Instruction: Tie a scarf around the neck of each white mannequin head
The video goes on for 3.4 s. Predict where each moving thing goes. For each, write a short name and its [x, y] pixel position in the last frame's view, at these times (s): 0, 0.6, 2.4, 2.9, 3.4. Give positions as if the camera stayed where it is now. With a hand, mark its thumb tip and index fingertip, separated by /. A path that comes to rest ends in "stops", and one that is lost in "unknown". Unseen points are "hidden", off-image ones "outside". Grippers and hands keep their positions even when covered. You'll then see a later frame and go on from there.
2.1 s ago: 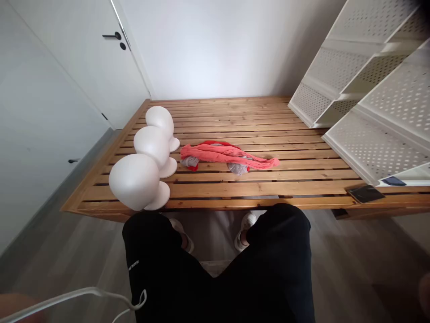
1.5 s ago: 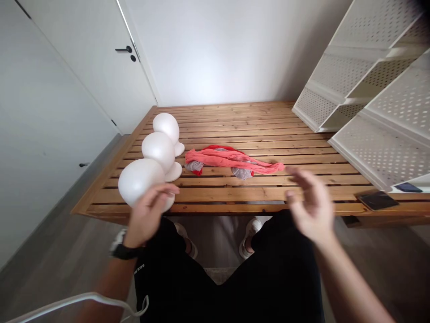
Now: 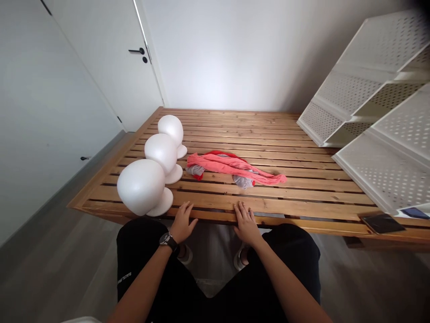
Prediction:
white mannequin head: [144, 188] [144, 187] [224, 179] stops
coral pink scarf: [233, 168] [233, 168] [233, 168] [248, 168] hidden
left hand: [194, 219]/[193, 207] [166, 200]/[152, 197] [212, 202]/[202, 185] [204, 158]/[201, 155] unknown

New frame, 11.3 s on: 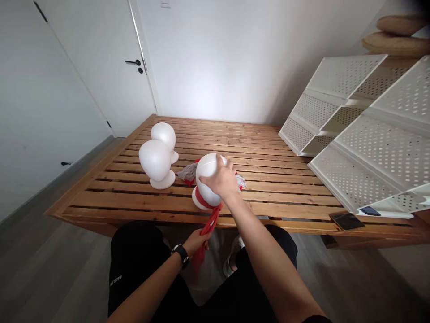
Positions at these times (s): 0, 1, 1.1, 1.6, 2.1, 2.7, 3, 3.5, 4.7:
white mannequin head: [210, 179] [284, 120] [273, 134] [268, 145] stops
coral pink scarf: hidden [293, 150] [276, 156] [269, 166] stops
right hand: [201, 179]/[219, 156] [273, 125]/[284, 107] [268, 132]/[284, 117] [262, 142]/[277, 130] [267, 138]/[280, 131] [270, 236]/[270, 223] [287, 251]/[290, 262] [281, 240]/[283, 247] [271, 222]/[274, 231]

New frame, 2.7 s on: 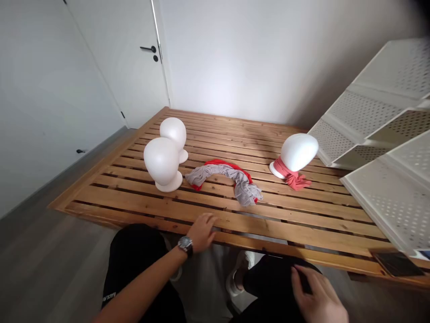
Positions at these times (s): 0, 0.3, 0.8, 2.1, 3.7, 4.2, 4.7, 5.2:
white mannequin head: [163, 162] [163, 162] [163, 162] [164, 160] [220, 194] [218, 198] stops
light grey scarf: [227, 171] [227, 171] [227, 171] [227, 171] [227, 171] [243, 182] [209, 157] [265, 108]
left hand: [216, 232]/[219, 219] [140, 245]/[127, 260] [134, 233]/[130, 243] [177, 177]/[160, 172] [214, 223]/[199, 200] [201, 177]/[191, 172] [202, 139]/[202, 141] outside/[367, 6]
right hand: [294, 274]/[293, 254] [313, 294]/[316, 309] [306, 276]/[306, 285] [293, 251]/[296, 262] [292, 251]/[294, 260] [292, 251]/[294, 260] [292, 250]/[292, 258] [294, 253]/[292, 259]

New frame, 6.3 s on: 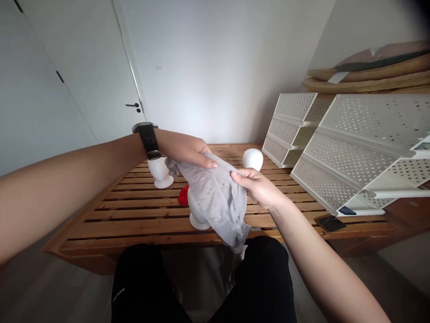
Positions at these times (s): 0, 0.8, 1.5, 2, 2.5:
light grey scarf: [218, 197] [215, 203] [212, 200] [220, 170] [213, 208]
left hand: [214, 169]/[208, 173] [197, 180]/[193, 172] [194, 161]/[214, 158] [188, 148]/[198, 149] [205, 184]/[209, 200]
right hand: [232, 173]/[225, 182] [222, 181]/[221, 184] [207, 172]/[206, 173] [249, 135]/[231, 147] [222, 182]/[223, 178]

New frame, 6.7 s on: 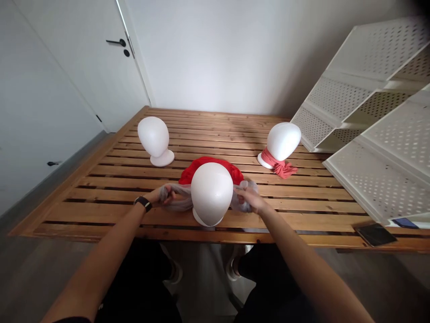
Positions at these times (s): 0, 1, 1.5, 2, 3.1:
white mannequin head: [212, 194] [212, 194] [212, 194] [212, 194] [209, 206]
light grey scarf: [239, 197] [233, 226] [230, 227] [214, 231] [193, 234]
left hand: [174, 188]/[175, 200] [224, 228]/[224, 220] [216, 225]/[218, 219] [205, 225]/[198, 228] [185, 230]/[187, 231]
right hand: [231, 189]/[237, 195] [199, 244]/[207, 234] [220, 240]/[215, 236] [223, 234]/[224, 237] [218, 226]/[242, 198]

